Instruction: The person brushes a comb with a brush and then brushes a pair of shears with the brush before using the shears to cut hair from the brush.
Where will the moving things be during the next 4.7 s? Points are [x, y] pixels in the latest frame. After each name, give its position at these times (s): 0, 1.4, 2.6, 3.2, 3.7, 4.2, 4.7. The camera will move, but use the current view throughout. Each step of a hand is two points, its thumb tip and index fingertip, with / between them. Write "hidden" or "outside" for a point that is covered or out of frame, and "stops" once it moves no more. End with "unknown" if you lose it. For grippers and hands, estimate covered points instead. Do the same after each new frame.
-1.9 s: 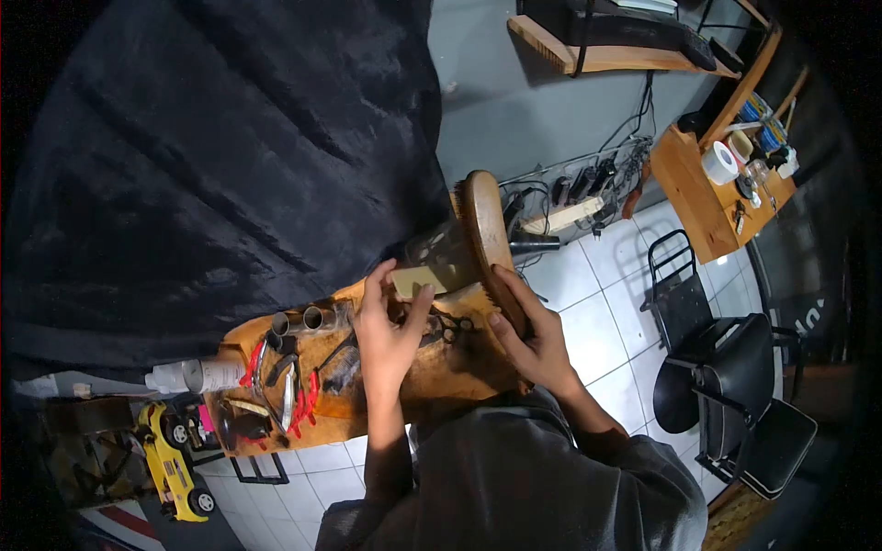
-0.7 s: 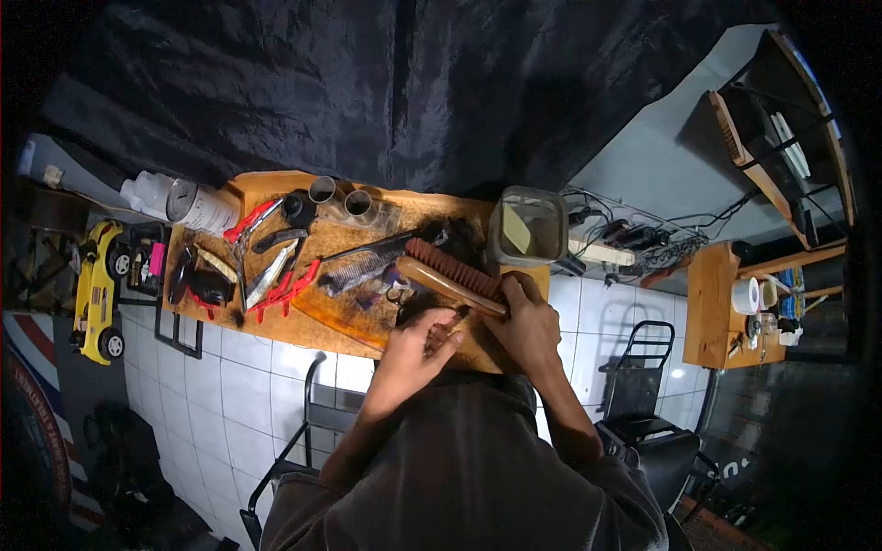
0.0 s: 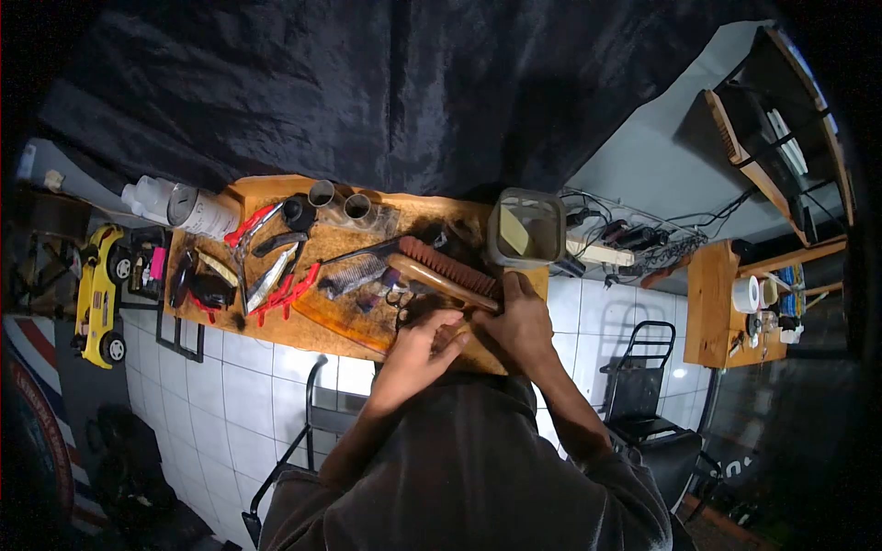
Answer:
wooden bristle brush: [444, 277] [400, 315] [390, 323] [402, 277] [416, 239] [414, 284] [403, 281]
metal hair shears: [418, 302] hidden [391, 335] [394, 298] [397, 296] [352, 275] [369, 289]
left hand: [465, 337]/[456, 317] [418, 312]/[418, 291] [376, 320]/[388, 302] [379, 303]/[390, 284] [388, 314]/[396, 290] [344, 289]/[336, 267] [384, 307]/[382, 300]
right hand: [480, 314]/[505, 285] [453, 340]/[466, 299] [437, 358]/[426, 313] [443, 334]/[448, 284] [448, 302]/[459, 253] [448, 340]/[454, 294] [436, 344]/[442, 295]

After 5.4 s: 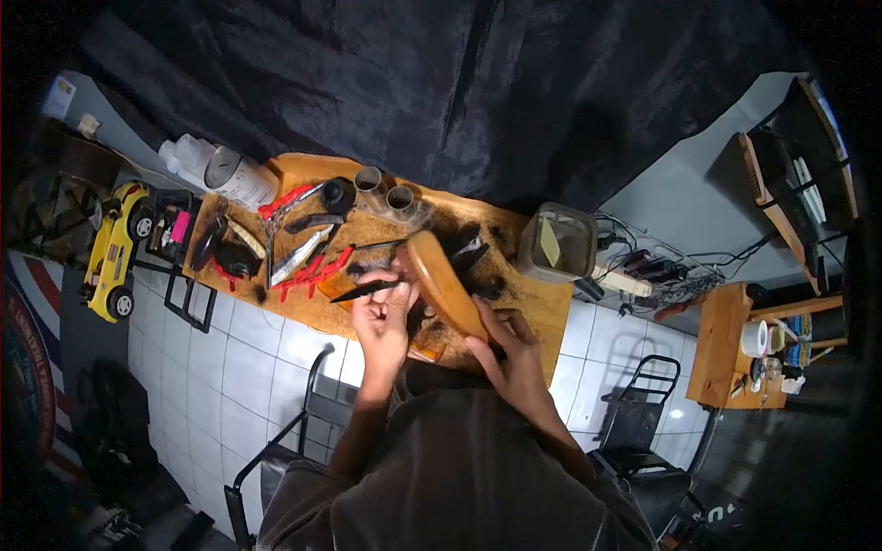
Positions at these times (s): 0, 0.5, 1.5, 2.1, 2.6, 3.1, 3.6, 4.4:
wooden bristle brush: [444, 287] [414, 293] [422, 282] [425, 288] [459, 268] [468, 264] [449, 277] [485, 238]
metal hair shears: [386, 285] [371, 294] [378, 286] [375, 288] [374, 283] [413, 283] [442, 332] [455, 314]
left hand: [402, 289]/[394, 280] [373, 279]/[392, 249] [355, 278]/[368, 244] [348, 281]/[370, 251] [372, 283]/[362, 252] [422, 292]/[427, 271] [436, 316]/[453, 305] [454, 338]/[464, 312]
right hand: [471, 342]/[481, 299] [452, 346]/[458, 301] [457, 340]/[465, 294] [462, 347]/[466, 302] [486, 329]/[498, 287] [492, 326]/[507, 289] [482, 334]/[493, 295] [498, 299]/[519, 261]

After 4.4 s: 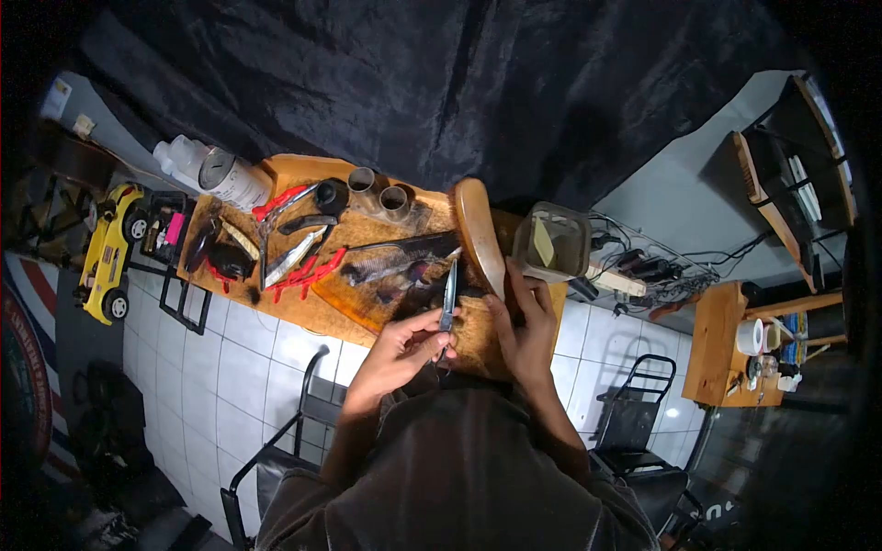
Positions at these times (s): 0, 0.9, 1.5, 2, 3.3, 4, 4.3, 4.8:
wooden bristle brush: [478, 238] [415, 324] [446, 269] [481, 244] [475, 259] [486, 262] [438, 346] [462, 305]
metal hair shears: [448, 314] [398, 281] [419, 304] [431, 317] [427, 320] [418, 318] [422, 304] [410, 298]
left hand: [447, 338]/[457, 312] [384, 295]/[396, 272] [438, 340]/[435, 288] [427, 337]/[445, 313] [411, 324]/[429, 310] [395, 310]/[423, 301] [395, 310]/[409, 300] [374, 288]/[416, 278]
right hand: [492, 299]/[512, 261] [453, 367]/[455, 322] [472, 328]/[483, 286] [494, 303]/[514, 266] [491, 316]/[509, 282] [491, 316]/[510, 295] [457, 374]/[467, 341] [480, 349]/[488, 330]

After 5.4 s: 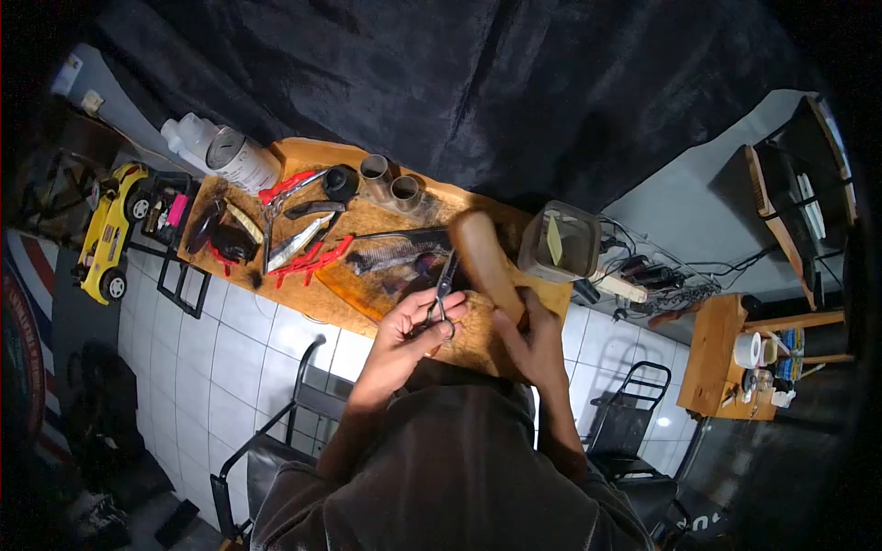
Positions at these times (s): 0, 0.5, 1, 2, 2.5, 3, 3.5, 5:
wooden bristle brush: [487, 266] [506, 253] [506, 252] [457, 318] [488, 273] [479, 259] [454, 314] [447, 291]
metal hair shears: [442, 292] [448, 309] [433, 308] [433, 278] [424, 296] [429, 294] [427, 327] [428, 322]
left hand: [445, 328]/[447, 286] [435, 337]/[448, 282] [423, 328]/[430, 280] [400, 303]/[414, 291] [401, 307]/[420, 292] [415, 306]/[430, 291] [427, 316]/[425, 277] [428, 336]/[440, 298]
right hand: [490, 316]/[506, 295] [497, 297]/[515, 290] [499, 297]/[516, 285] [478, 357]/[491, 325] [493, 328]/[501, 306] [489, 307]/[504, 289] [467, 363]/[475, 311] [476, 333]/[485, 298]

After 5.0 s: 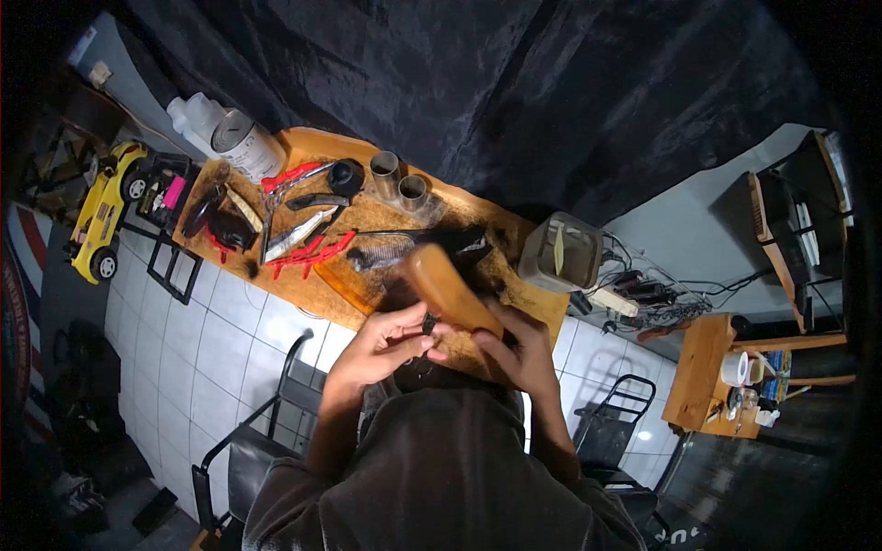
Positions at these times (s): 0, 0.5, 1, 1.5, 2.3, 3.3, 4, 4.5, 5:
wooden bristle brush: [451, 293] [428, 339] [452, 305] [495, 266] [447, 327] [452, 305] [454, 296] [429, 296] [495, 267]
metal hair shears: [430, 324] [418, 292] [421, 337] [429, 308] [433, 302] [394, 269] [388, 280] [382, 281] [396, 276]
left hand: [430, 338]/[444, 301] [406, 304]/[419, 286] [415, 315]/[423, 294] [424, 320]/[435, 301] [429, 339]/[436, 300] [390, 279]/[394, 248] [389, 291]/[376, 266] [409, 301]/[403, 284] [392, 281]/[386, 267]
right hand: [477, 337]/[487, 303] [462, 369]/[472, 337] [474, 351]/[486, 320] [505, 313]/[524, 289] [481, 359]/[489, 330] [479, 351]/[486, 311] [472, 348]/[484, 305] [451, 352]/[464, 300] [497, 322]/[519, 283]

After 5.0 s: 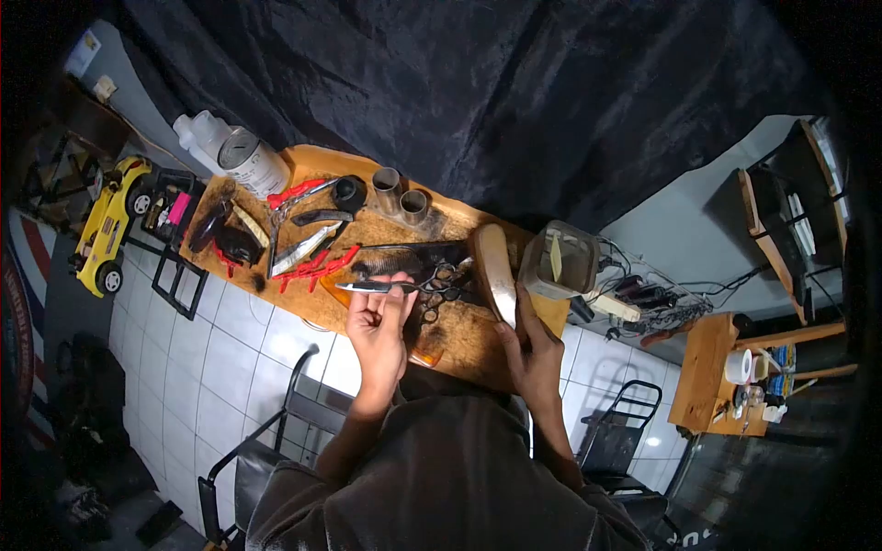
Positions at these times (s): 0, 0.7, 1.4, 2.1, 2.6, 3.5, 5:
wooden bristle brush: [495, 275] [495, 274] [492, 288] [448, 274] [428, 313] [473, 294] [469, 328]
metal hair shears: [400, 287] [387, 287] [400, 301] [444, 326] [428, 287] [410, 311] [412, 334]
left hand: [395, 291]/[390, 278] [375, 287]/[372, 276] [364, 283]/[372, 260] [447, 335]/[450, 295] [418, 329]/[426, 319] [424, 326]/[430, 313] [412, 358]/[429, 325]
right hand: [498, 328]/[518, 289] [498, 324]/[517, 288] [505, 335]/[517, 302] [467, 323]/[484, 278] [462, 355]/[459, 314] [457, 348]/[468, 323] [490, 357]/[502, 317]

